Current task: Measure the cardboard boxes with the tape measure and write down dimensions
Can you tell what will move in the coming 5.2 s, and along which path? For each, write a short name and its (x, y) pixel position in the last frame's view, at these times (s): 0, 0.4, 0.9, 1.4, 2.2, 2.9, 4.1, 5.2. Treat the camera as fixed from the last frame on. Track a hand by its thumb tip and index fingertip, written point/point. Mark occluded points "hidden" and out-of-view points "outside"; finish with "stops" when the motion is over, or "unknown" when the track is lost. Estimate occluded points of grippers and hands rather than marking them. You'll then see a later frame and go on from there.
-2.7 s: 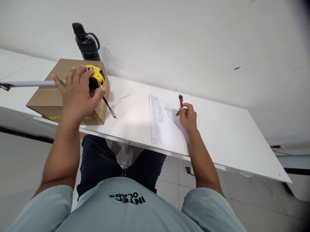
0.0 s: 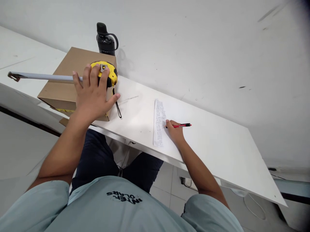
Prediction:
yellow and black tape measure: (108, 73) (108, 73) (108, 73) (109, 74) (106, 73) (116, 85) (108, 116) (114, 110)
cardboard box with yellow tape: (78, 84) (78, 84) (78, 84) (78, 84) (78, 84) (78, 84) (78, 84) (70, 87)
left hand: (120, 92)/(107, 69) (118, 88)/(108, 69) (117, 88)/(108, 69) (117, 87)/(109, 69) (114, 87)/(108, 72) (127, 98)/(125, 88) (114, 115)/(113, 102) (47, 98)/(50, 75)
right hand: (166, 119)/(167, 128) (166, 120)/(169, 129) (168, 119)/(170, 128) (168, 119)/(169, 128) (167, 119)/(169, 129) (187, 126)/(192, 119) (104, 105)/(101, 107) (118, 98)/(114, 102)

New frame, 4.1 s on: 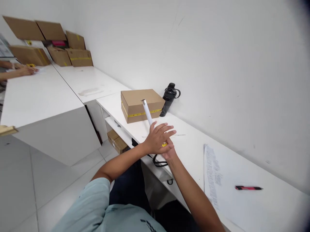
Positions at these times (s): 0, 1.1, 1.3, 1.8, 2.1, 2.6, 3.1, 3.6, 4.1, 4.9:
yellow and black tape measure: (164, 142) (170, 139) (175, 138) (221, 138) (209, 141) (205, 146) (205, 147) (231, 165) (244, 174) (242, 174)
cardboard box with yellow tape: (141, 105) (142, 112) (145, 115) (159, 135) (175, 146) (175, 145) (175, 144) (176, 143) (176, 141) (176, 140)
left hand: (171, 143)/(172, 132) (130, 117)/(135, 104) (133, 121)/(137, 106) (149, 125)/(151, 122) (163, 128)/(162, 109) (164, 129)/(161, 111) (163, 127)/(161, 114) (163, 126)/(161, 112) stops
right hand: (164, 132)/(159, 132) (177, 130)/(171, 132) (185, 131)/(177, 131) (222, 128)/(225, 122) (203, 132)/(204, 127) (199, 138)/(199, 132) (200, 140)/(200, 134) (223, 157)/(222, 149) (235, 166)/(234, 158) (234, 166)/(233, 159)

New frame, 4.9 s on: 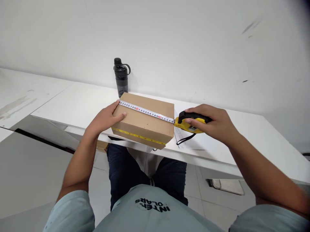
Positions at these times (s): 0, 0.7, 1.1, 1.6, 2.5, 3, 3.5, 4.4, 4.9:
yellow and black tape measure: (192, 122) (188, 124) (190, 123) (190, 124) (214, 124) (233, 141) (223, 141) (218, 137) (225, 131)
cardboard box with yellow tape: (144, 120) (142, 122) (144, 121) (143, 120) (144, 119) (145, 116) (155, 122) stops
left hand: (125, 112)/(118, 100) (123, 113)/(118, 102) (123, 112)/(118, 101) (123, 112)/(119, 100) (123, 111)/(116, 104) (126, 121)/(125, 112) (154, 120)/(149, 111) (149, 110)/(146, 97) (149, 110)/(148, 99)
right hand: (186, 120)/(184, 115) (184, 120)/(183, 114) (185, 120)/(183, 114) (185, 121)/(183, 116) (207, 120)/(219, 102) (232, 130)/(239, 107) (220, 129)/(224, 109) (214, 128)/(216, 112) (216, 125)/(226, 104)

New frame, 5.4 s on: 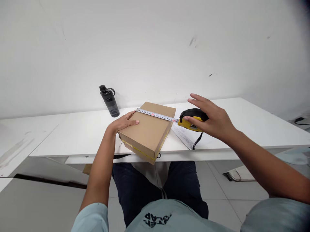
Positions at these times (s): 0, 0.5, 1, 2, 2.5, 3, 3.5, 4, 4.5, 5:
yellow and black tape measure: (193, 120) (195, 121) (188, 120) (187, 123) (188, 123) (206, 114) (214, 111) (209, 123) (179, 102) (184, 103)
cardboard box with yellow tape: (148, 130) (148, 130) (149, 133) (149, 133) (149, 133) (146, 132) (137, 132) (140, 123) (137, 129) (141, 126)
left hand: (140, 121)/(139, 112) (141, 121)/(140, 112) (142, 123)/(142, 113) (142, 122)/(141, 111) (141, 123)/(142, 114) (131, 126)/(134, 115) (123, 138)/(120, 129) (146, 148)/(125, 141) (147, 177)/(150, 165) (123, 109)/(123, 98)
right hand: (185, 117)/(186, 100) (187, 118)/(189, 99) (181, 116)/(178, 106) (183, 117)/(178, 116) (183, 117)/(178, 116) (200, 105)/(199, 101) (209, 100)/(213, 88) (203, 110)/(204, 91) (169, 95)/(166, 78) (174, 97)/(168, 93)

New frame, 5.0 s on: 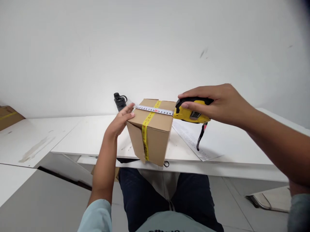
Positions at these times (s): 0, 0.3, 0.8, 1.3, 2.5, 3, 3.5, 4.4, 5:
yellow and black tape measure: (193, 110) (188, 104) (180, 106) (230, 99) (217, 100) (216, 100) (219, 99) (194, 127) (187, 129)
cardboard box with yellow tape: (151, 130) (150, 130) (149, 130) (145, 121) (142, 118) (141, 118) (143, 124) (124, 130) (132, 126)
left hand: (135, 113)/(135, 104) (134, 115)/(140, 107) (132, 115)/(139, 107) (132, 109)/(139, 104) (129, 107)/(135, 101) (127, 108)/(134, 102) (127, 112)/(132, 104) (105, 148)/(104, 142) (142, 163)/(135, 154)
right hand: (183, 104)/(178, 101) (182, 100)/(178, 96) (179, 100)/(175, 97) (179, 93)/(172, 90) (171, 92)/(168, 89) (172, 93)/(168, 90) (186, 94)/(182, 93) (184, 120)/(183, 119) (181, 121)/(181, 126)

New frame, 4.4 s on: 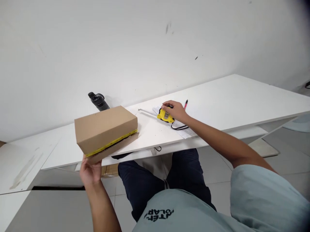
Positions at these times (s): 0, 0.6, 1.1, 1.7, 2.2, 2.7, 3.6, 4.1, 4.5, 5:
yellow and black tape measure: (166, 114) (164, 116) (166, 116) (164, 110) (158, 109) (158, 108) (152, 108) (152, 107) stops
red and black pen: (186, 105) (186, 105) (186, 109) (187, 107) (183, 97) (177, 111) stops
cardboard box with yellow tape: (107, 132) (115, 125) stops
left hand: (89, 156)/(88, 150) (133, 157)/(125, 151) (164, 164)/(162, 151) (169, 114)/(166, 108) (164, 113)/(153, 104) (165, 113)/(153, 104) (158, 112)/(145, 105) (156, 111)/(147, 106) (153, 112)/(142, 105) (153, 112)/(145, 106)
right hand: (162, 107)/(162, 105) (162, 108)/(162, 112) (186, 96)/(182, 95) (190, 105)/(186, 103) (186, 100)/(185, 99) (168, 109)/(171, 113) (165, 113)/(172, 117) stops

